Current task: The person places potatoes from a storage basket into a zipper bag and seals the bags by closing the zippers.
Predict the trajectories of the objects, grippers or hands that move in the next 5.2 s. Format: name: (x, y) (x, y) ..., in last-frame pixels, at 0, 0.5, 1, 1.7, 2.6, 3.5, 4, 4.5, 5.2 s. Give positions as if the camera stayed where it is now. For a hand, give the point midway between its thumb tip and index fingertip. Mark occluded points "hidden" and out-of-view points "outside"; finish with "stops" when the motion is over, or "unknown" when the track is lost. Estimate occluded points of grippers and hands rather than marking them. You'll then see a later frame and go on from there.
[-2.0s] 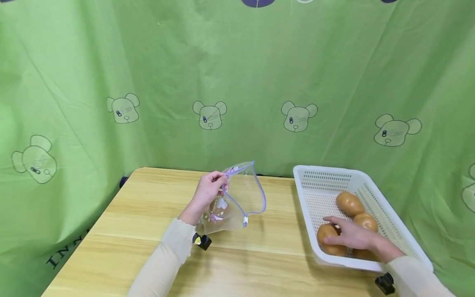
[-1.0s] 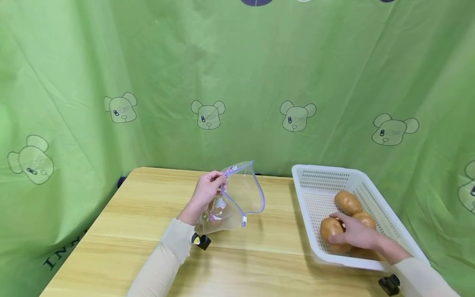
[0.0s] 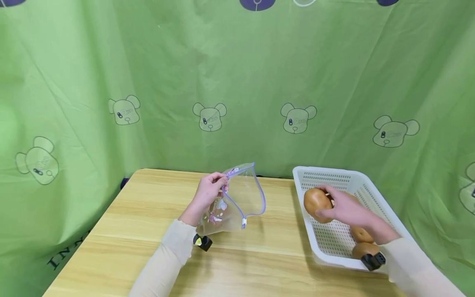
brown potato: (318, 205) (297, 195) (276, 191) (252, 191) (245, 189) (241, 191) (236, 197) (237, 205) (237, 205)
right hand: (324, 199) (304, 189) (282, 186) (261, 187) (258, 184) (251, 188) (255, 188) (276, 186) (348, 208)

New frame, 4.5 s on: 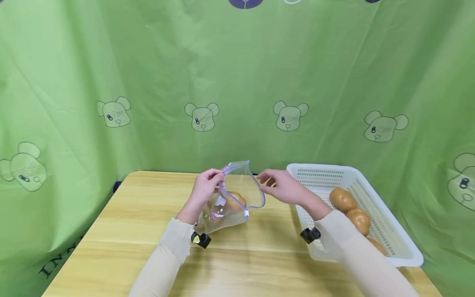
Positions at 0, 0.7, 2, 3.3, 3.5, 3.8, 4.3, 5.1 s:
long brown potato: (376, 247) (376, 247) (362, 247) (358, 232) (359, 224) (349, 212) (325, 198) (276, 190)
right hand: (270, 184) (341, 204) (364, 237) (360, 223) (362, 215) (354, 203) (329, 190) (282, 186)

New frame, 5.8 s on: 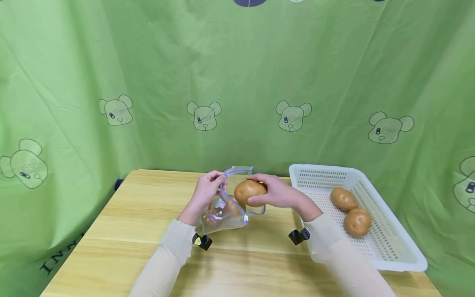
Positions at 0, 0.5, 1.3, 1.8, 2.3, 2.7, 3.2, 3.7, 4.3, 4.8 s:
long brown potato: (251, 193) (243, 191) (238, 192) (233, 191) (229, 193) (224, 200) (218, 212) stops
right hand: (258, 189) (250, 186) (251, 186) (245, 185) (246, 186) (248, 189) (276, 183) (329, 184) (354, 202) (357, 208)

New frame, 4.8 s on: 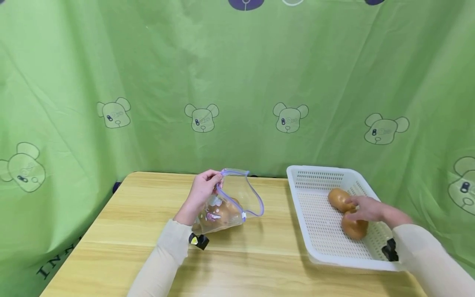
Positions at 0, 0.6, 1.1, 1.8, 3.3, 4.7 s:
plump brown potato: (355, 224) (347, 228) (345, 227) (338, 224) (310, 194) (262, 190)
right hand: (354, 209) (348, 212) (347, 215) (343, 216) (314, 188) (271, 187)

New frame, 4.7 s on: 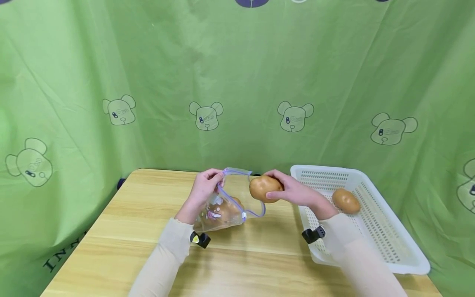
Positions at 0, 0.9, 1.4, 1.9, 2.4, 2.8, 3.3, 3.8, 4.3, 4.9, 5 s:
plump brown potato: (266, 189) (247, 194) (240, 193) (237, 195) (236, 193) (232, 194) (221, 203) stops
right hand: (275, 186) (257, 187) (252, 187) (246, 189) (247, 190) (247, 189) (250, 195) (285, 181) (327, 172) (343, 182) (345, 184)

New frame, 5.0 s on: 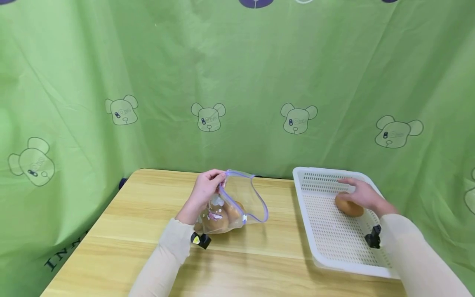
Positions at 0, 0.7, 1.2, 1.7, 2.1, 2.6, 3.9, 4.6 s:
oval brown potato: (349, 205) (348, 204) (344, 207) (340, 208) (339, 211) (333, 202) (304, 192) (276, 195)
right hand: (348, 187) (350, 197) (348, 199) (345, 201) (344, 206) (339, 196) (310, 187) (285, 190)

